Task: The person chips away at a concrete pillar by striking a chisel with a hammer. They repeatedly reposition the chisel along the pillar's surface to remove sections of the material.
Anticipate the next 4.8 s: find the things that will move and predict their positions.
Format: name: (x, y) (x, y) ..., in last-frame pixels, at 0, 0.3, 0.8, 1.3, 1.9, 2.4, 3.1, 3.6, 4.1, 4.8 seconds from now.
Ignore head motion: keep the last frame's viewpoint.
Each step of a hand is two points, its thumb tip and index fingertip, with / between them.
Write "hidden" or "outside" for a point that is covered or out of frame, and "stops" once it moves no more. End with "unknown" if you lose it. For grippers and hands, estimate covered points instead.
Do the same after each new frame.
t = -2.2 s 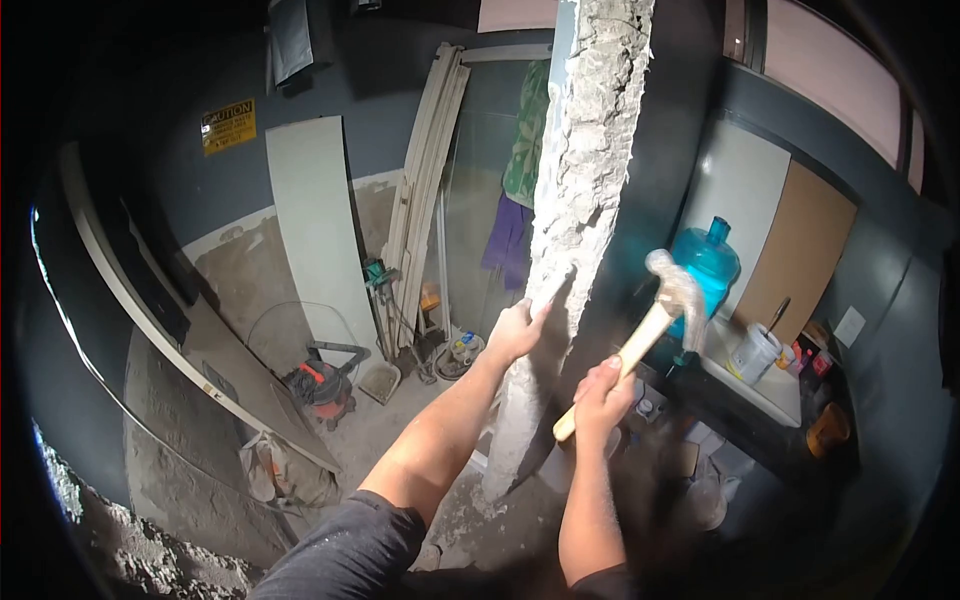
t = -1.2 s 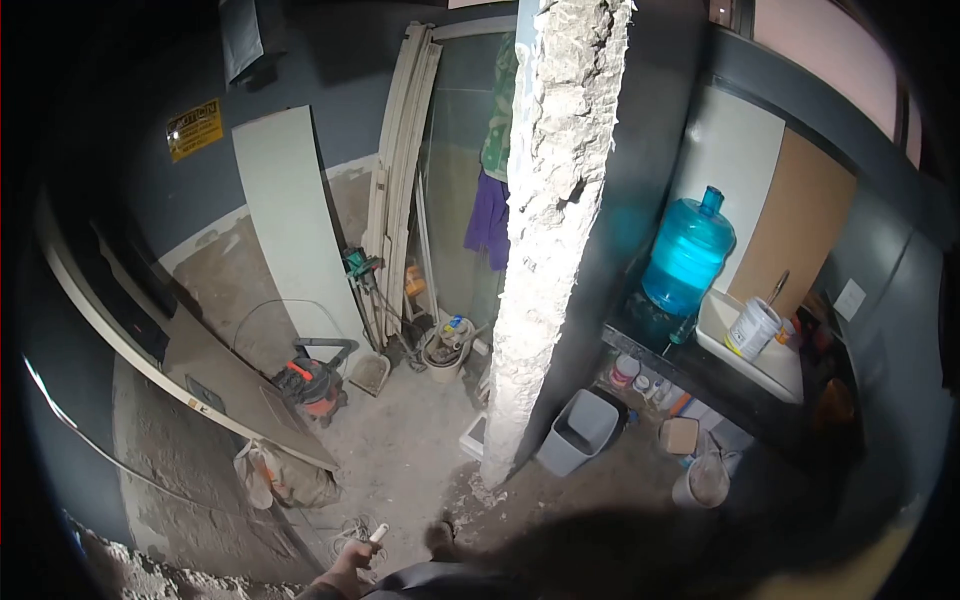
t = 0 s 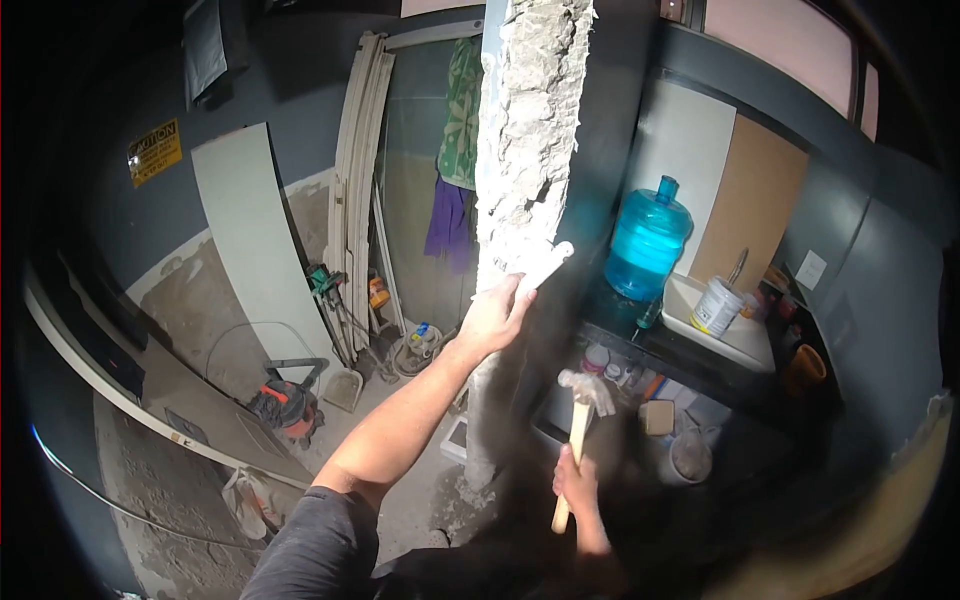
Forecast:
claw hammer with wooden handle: (578, 432) (631, 378) (617, 324) (633, 354) (615, 340) (627, 369) (596, 466) (586, 492) (616, 478) (622, 456)
flat metal chisel: (540, 271) (545, 266) (528, 271) (521, 268) (523, 269) (510, 296) (393, 575) (412, 459) (511, 578) (536, 556)
left hand: (531, 292)/(524, 279) (538, 286)/(527, 277) (532, 287)/(517, 293) (523, 288)/(510, 284) (522, 282)/(509, 284) (505, 321)/(496, 316) (382, 577)/(392, 579) (420, 464)/(428, 471) (511, 568)/(514, 576) (551, 552)/(552, 567)
right hand: (566, 446)/(564, 466) (634, 402)/(595, 412) (616, 342)/(587, 359) (635, 372)/(593, 377) (608, 353)/(570, 354) (616, 385)/(582, 389) (559, 569)/(560, 567) (582, 508)/(580, 508) (635, 470)/(632, 471) (627, 458)/(627, 460)

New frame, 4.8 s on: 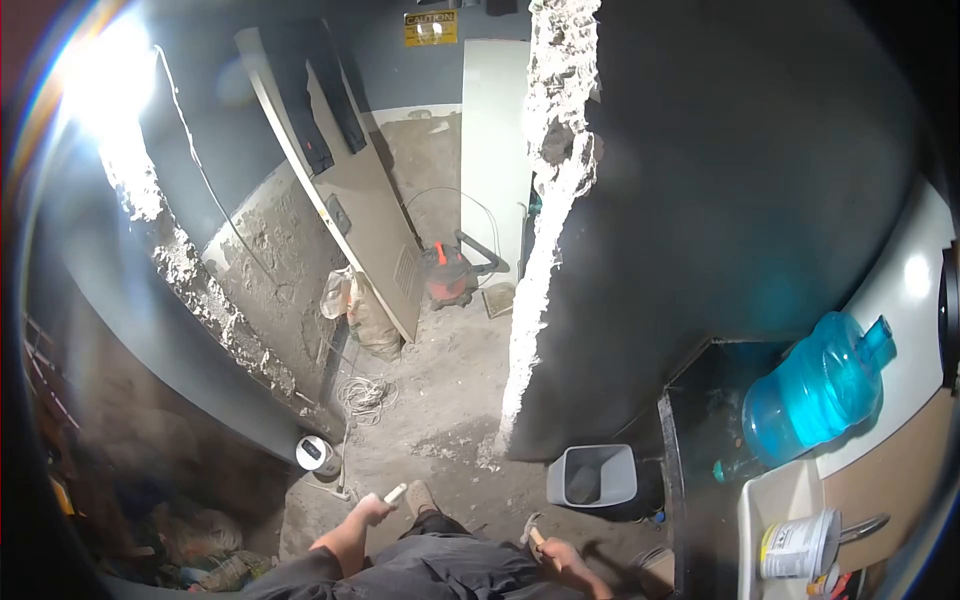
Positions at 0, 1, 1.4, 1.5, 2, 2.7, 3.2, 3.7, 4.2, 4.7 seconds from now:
claw hammer with wooden handle: (540, 543) (425, 513) (438, 441) (425, 421) (393, 272) (445, 282) (357, 310) (414, 260) (444, 261) (463, 297)
flat metal chisel: (390, 496) (447, 267) (479, 181) (480, 182) (474, 176) (482, 210) (475, 179) (470, 168) (476, 178) (483, 184)
left hand: (398, 508)/(386, 516) (424, 274)/(441, 264) (450, 198)/(467, 195) (452, 197)/(470, 195) (450, 191)/(467, 199) (462, 221)/(484, 220) (449, 196)/(471, 193) (446, 184)/(468, 186) (452, 192)/(474, 194) (456, 198)/(478, 199)
right hand: (538, 549)/(540, 551) (401, 512)/(412, 519) (412, 431)/(407, 439) (402, 420)/(399, 422) (367, 271)/(403, 276) (426, 288)/(434, 307) (329, 310)/(371, 312) (383, 274)/(409, 283) (414, 275)/(430, 292) (430, 301)/(448, 313)

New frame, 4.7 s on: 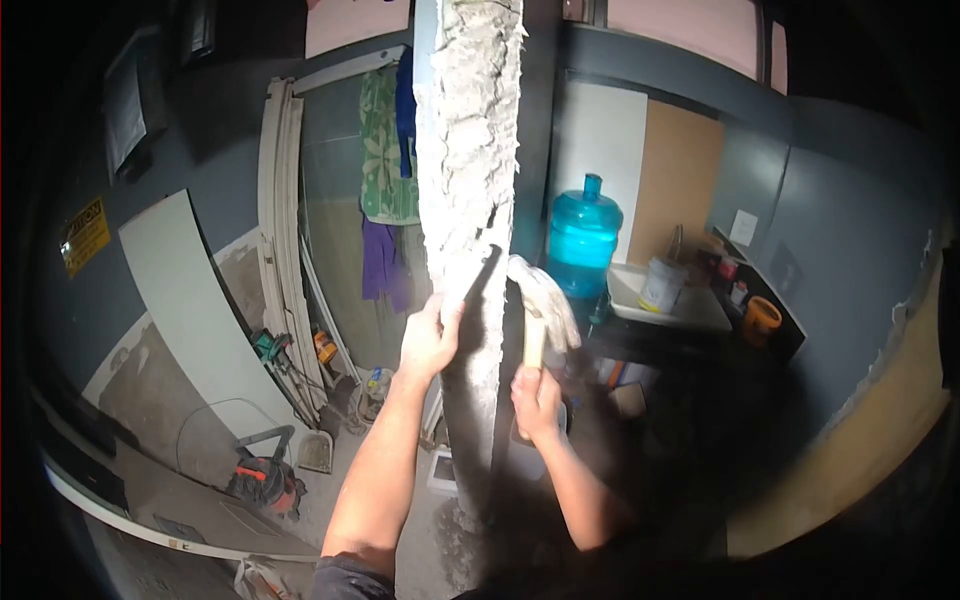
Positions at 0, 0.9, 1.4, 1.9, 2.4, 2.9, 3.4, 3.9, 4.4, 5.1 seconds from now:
claw hammer with wooden handle: (534, 345) (635, 436) (618, 397) (534, 390) (572, 409) (639, 404) (550, 314) (603, 292) (735, 296) (676, 275)
flat metal chisel: (465, 279) (463, 282) (464, 280) (459, 297) (501, 308) (482, 277) (489, 263) (502, 253) (498, 253) (499, 244)
left hand: (460, 304)/(453, 299) (460, 305)/(451, 299) (461, 303)/(450, 301) (462, 330)/(454, 333) (495, 340)/(483, 329) (478, 297)/(463, 300) (493, 288)/(475, 297) (511, 274)/(491, 293) (503, 268)/(487, 294) (509, 265)/(489, 285)
right hand: (528, 369)/(518, 377) (608, 449)/(573, 396) (591, 420)/(556, 384) (537, 409)/(516, 426) (578, 425)/(558, 442) (637, 429)/(591, 416) (565, 336)/(540, 363) (607, 318)/(582, 325) (755, 314)/(694, 293) (691, 291)/(638, 294)

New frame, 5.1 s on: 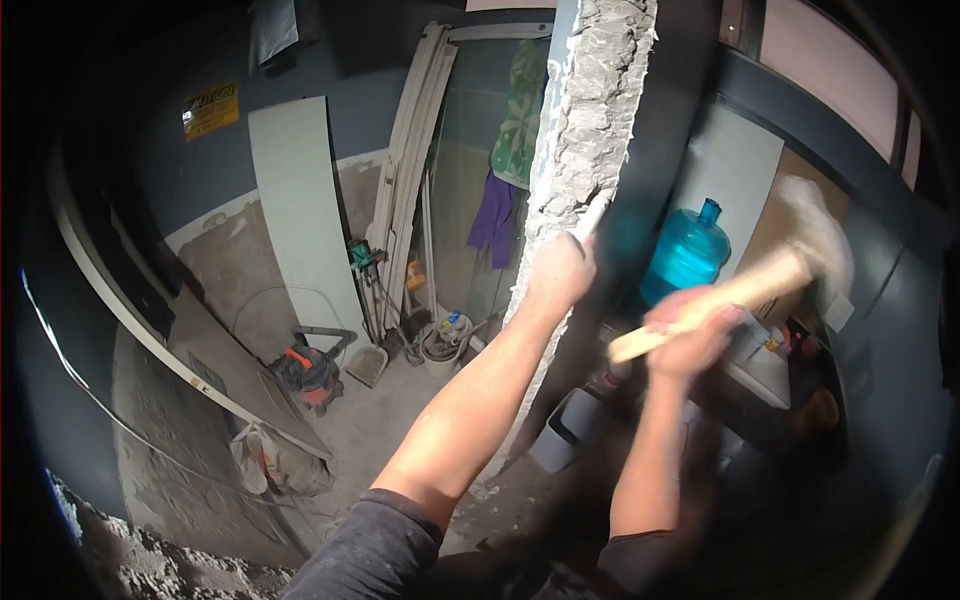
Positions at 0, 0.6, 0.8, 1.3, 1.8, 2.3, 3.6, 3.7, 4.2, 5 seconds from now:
claw hammer with wooden handle: (732, 295) (736, 278) (639, 305) (751, 294) (701, 308) (588, 469) (551, 540) hidden hidden hidden
flat metal chisel: (590, 219) (586, 222) (585, 225) (582, 226) (571, 231) (567, 377) (411, 514) (401, 520) (396, 526) (416, 476)
left hand: (592, 240)/(570, 253) (593, 234)/(573, 255) (591, 243)/(571, 261) (585, 242)/(564, 259) (576, 244)/(559, 260) (550, 394)/(546, 380) (409, 527)/(411, 528) (399, 530)/(398, 533) (398, 538)/(395, 541) (417, 489)/(414, 491)
right hand: (740, 315)/(692, 301) (748, 295)/(694, 296) (645, 305)/(623, 331) (751, 312)/(699, 315) (709, 316)/(668, 334) (575, 490)/(579, 499) (550, 552)/(548, 559) (550, 561)/(549, 567) (567, 556)/(566, 549) (590, 570)/(584, 564)

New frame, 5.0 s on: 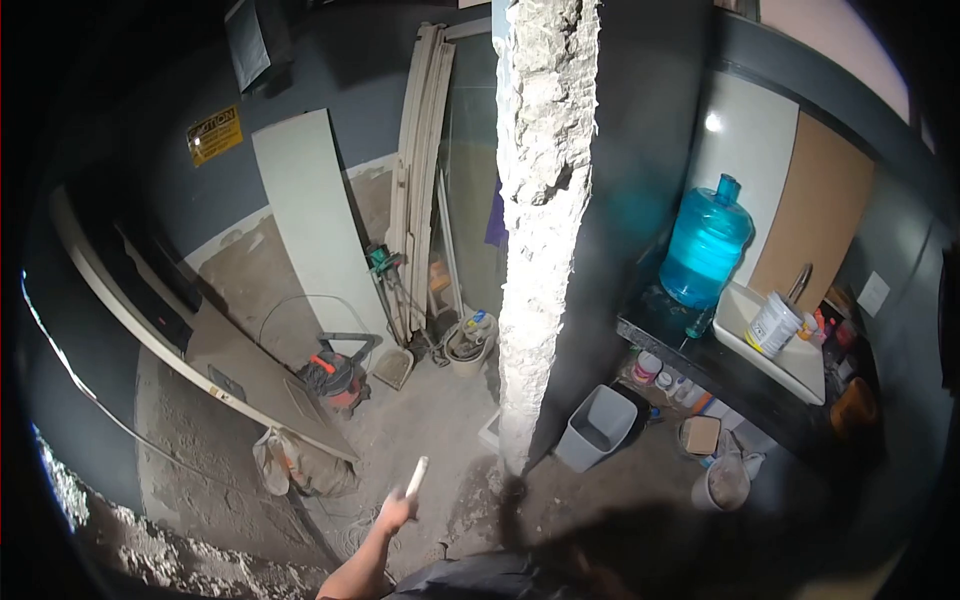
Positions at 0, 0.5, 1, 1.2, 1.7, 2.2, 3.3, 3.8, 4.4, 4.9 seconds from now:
claw hammer with wooden handle: hidden (593, 516) (575, 495) (562, 462) (549, 368) (553, 271) (535, 275) (541, 280) (554, 307) (557, 485)
flat metal chisel: (415, 480) (496, 259) (498, 211) (490, 191) (510, 218) (502, 215) (500, 218) (498, 218) (504, 213) (532, 223)
left hand: (415, 493)/(414, 495) (470, 280)/(473, 256) (474, 235)/(483, 222) (467, 210)/(469, 221) (497, 246)/(478, 241) (493, 246)/(478, 242) (492, 244)/(473, 243) (491, 247)/(476, 245) (491, 244)/(476, 241) (543, 243)/(536, 250)
right hand: (590, 584)/(585, 577) (571, 535)/(578, 541) (550, 509)/(551, 524) (539, 481)/(542, 497) (532, 392)/(532, 407) (545, 296)/(554, 319) (524, 303)/(546, 319) (533, 307)/(546, 321) (538, 335)/(549, 342) (552, 501)/(547, 518)

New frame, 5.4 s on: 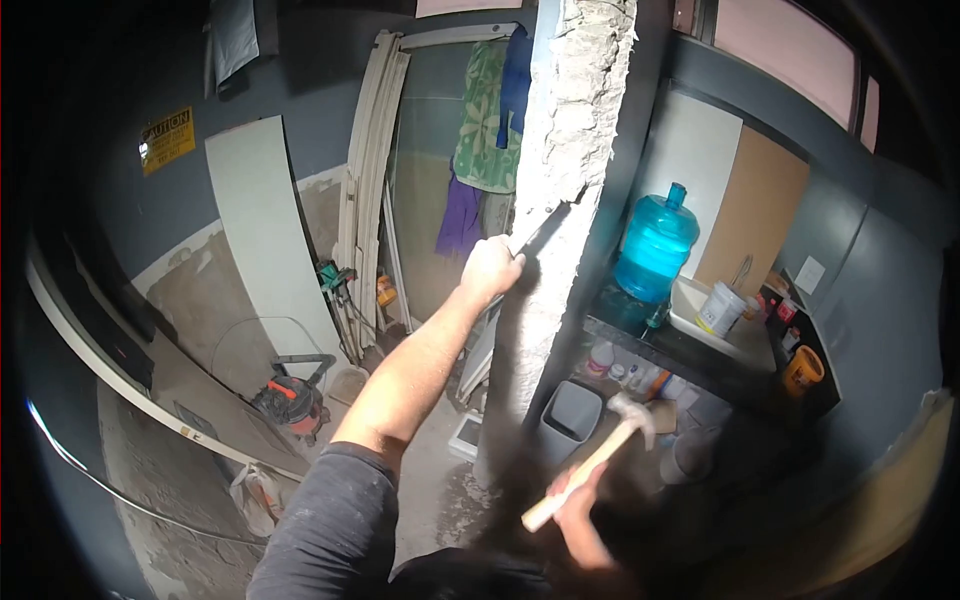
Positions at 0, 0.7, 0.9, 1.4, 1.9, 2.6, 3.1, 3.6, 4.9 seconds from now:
claw hammer with wooden handle: (595, 459) (506, 306) (588, 348) (419, 308) (579, 476) (676, 374) (743, 186) (652, 185) (801, 165)
flat metal chisel: (531, 226) (524, 230) (531, 229) (499, 268) (450, 358) (548, 160) (553, 170) stops
left hand: (523, 257)/(507, 252) (516, 252)/(506, 252) (525, 260)/(514, 257) (504, 293)/(495, 301) (452, 378)/(448, 381) (541, 172)/(513, 185) (539, 194)/(513, 185) (517, 189)/(506, 186) (511, 195)/(508, 191)
right hand: (609, 464)/(576, 476) (551, 306)/(488, 313) (623, 353)/(584, 336) (432, 319)/(404, 362) (564, 495)/(573, 507) (671, 396)/(656, 408) (728, 225)/(727, 244) (652, 221)/(673, 231) (738, 175)/(742, 194)

